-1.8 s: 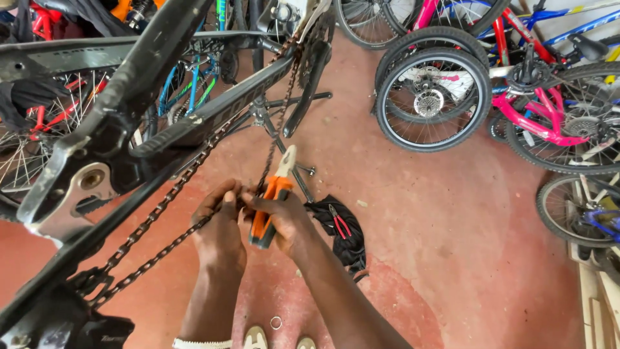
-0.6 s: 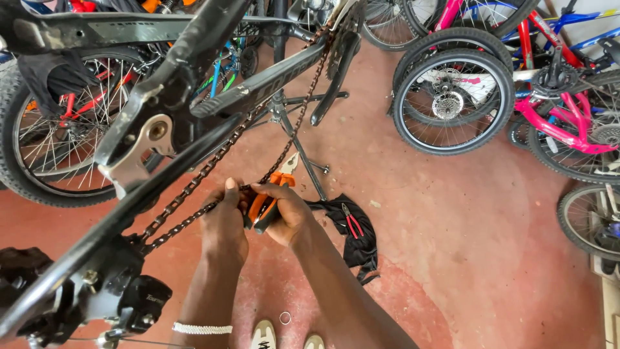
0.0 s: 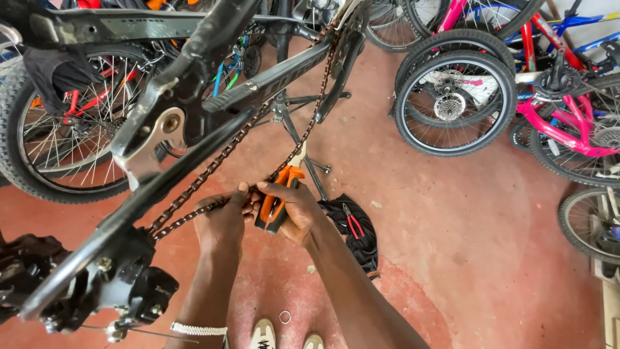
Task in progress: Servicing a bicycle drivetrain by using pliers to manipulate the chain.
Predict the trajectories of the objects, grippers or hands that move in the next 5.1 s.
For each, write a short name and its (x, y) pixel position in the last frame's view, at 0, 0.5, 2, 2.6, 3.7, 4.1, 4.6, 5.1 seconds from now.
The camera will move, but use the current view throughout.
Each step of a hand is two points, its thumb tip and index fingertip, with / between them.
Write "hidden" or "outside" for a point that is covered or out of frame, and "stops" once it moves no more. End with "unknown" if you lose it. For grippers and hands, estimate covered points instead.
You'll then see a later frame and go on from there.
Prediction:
orange-handled pliers: (287, 179) (288, 179) (296, 178) (296, 180) (283, 214) (290, 206) (285, 200) (280, 200)
rusty bicycle chain: (251, 189) (252, 186) (260, 188) (262, 189) (265, 182) (269, 178) (263, 176) (260, 168)
left hand: (241, 183)/(247, 192) (242, 181)/(252, 196) (251, 186)/(261, 190) (248, 188)/(258, 192) (261, 180)/(265, 191) (254, 166)/(271, 185) (277, 176)/(266, 160) (268, 173)/(265, 159)
right hand: (257, 186)/(262, 182) (260, 185)/(266, 185) (268, 181)/(276, 187) (267, 188)/(278, 194) (274, 225)/(274, 214) (275, 213)/(276, 210) (277, 217)/(271, 208) (265, 210)/(261, 210)

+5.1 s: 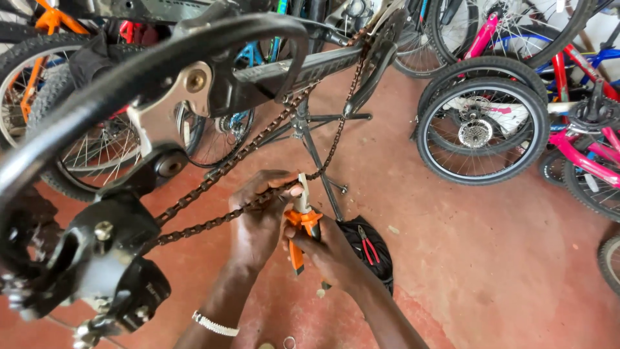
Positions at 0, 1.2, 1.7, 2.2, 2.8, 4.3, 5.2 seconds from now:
orange-handled pliers: (305, 221) (303, 209) (299, 215) (296, 217) (303, 228) (319, 206) (309, 196)
rusty bicycle chain: (287, 185) (239, 183) (236, 187) (224, 205) (220, 224) (270, 187) (264, 196)
left hand: (295, 191)/(293, 177) (255, 165)/(271, 167) (248, 171)/(278, 164) (246, 200)/(254, 180) (247, 213)/(267, 204) (293, 173)/(311, 182) (278, 172)/(291, 181)
right hand: (288, 232)/(284, 231) (295, 238)/(288, 225) (292, 242)/(283, 224) (291, 245)/(283, 227) (299, 252)/(290, 239) (300, 215)/(305, 205) (288, 195)/(294, 193)

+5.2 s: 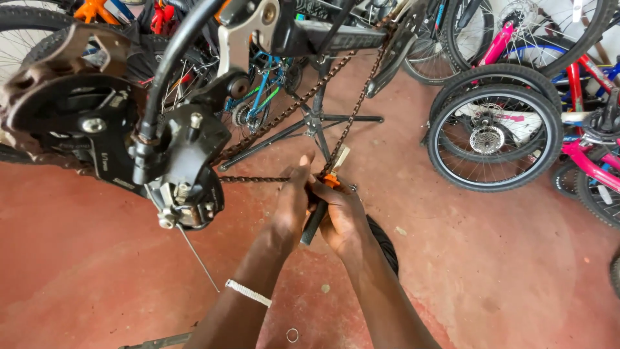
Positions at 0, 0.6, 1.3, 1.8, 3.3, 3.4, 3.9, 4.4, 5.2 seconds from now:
orange-handled pliers: (329, 182) (329, 180) (318, 176) (307, 173) (322, 169) stops
rusty bicycle chain: (286, 179) (271, 181) (292, 176) (283, 173) (297, 166) stops
left hand: (301, 157)/(312, 168) (297, 181)/(302, 187) (278, 178)/(280, 187) (273, 167)/(271, 176) (291, 162)/(283, 174) (291, 163)/(284, 173) (291, 164)/(286, 170) (287, 164)/(281, 173) (294, 173)/(288, 168)
right hand: (309, 180)/(314, 178) (310, 172)/(316, 176) (299, 174)/(305, 174) (286, 166)/(294, 167) (304, 158)/(309, 161) (306, 158)/(311, 162) stops

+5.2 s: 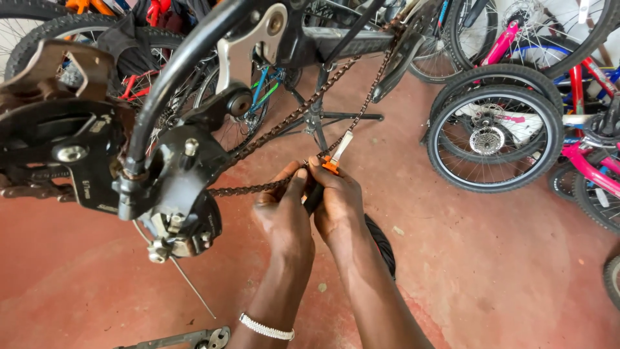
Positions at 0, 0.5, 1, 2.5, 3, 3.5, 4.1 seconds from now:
orange-handled pliers: (329, 166) (335, 173) (333, 174) (337, 179) (336, 182) (335, 186) (339, 184)
rusty bicycle chain: (304, 168) (309, 172) (308, 173) (311, 177) (310, 178) (310, 182) (313, 178)
left hand: (298, 172)/(292, 166) (304, 180)/(298, 170) (303, 178)/(296, 167) (307, 168)/(311, 177) (305, 169)/(307, 180) (304, 176)/(308, 187) (301, 173)/(308, 181)
right hand: (314, 159)/(319, 162) (318, 165)/(321, 168) (315, 166)/(320, 168) (320, 178)/(321, 173) (318, 180)/(318, 179) (315, 184)/(317, 183) (323, 179)/(324, 178)

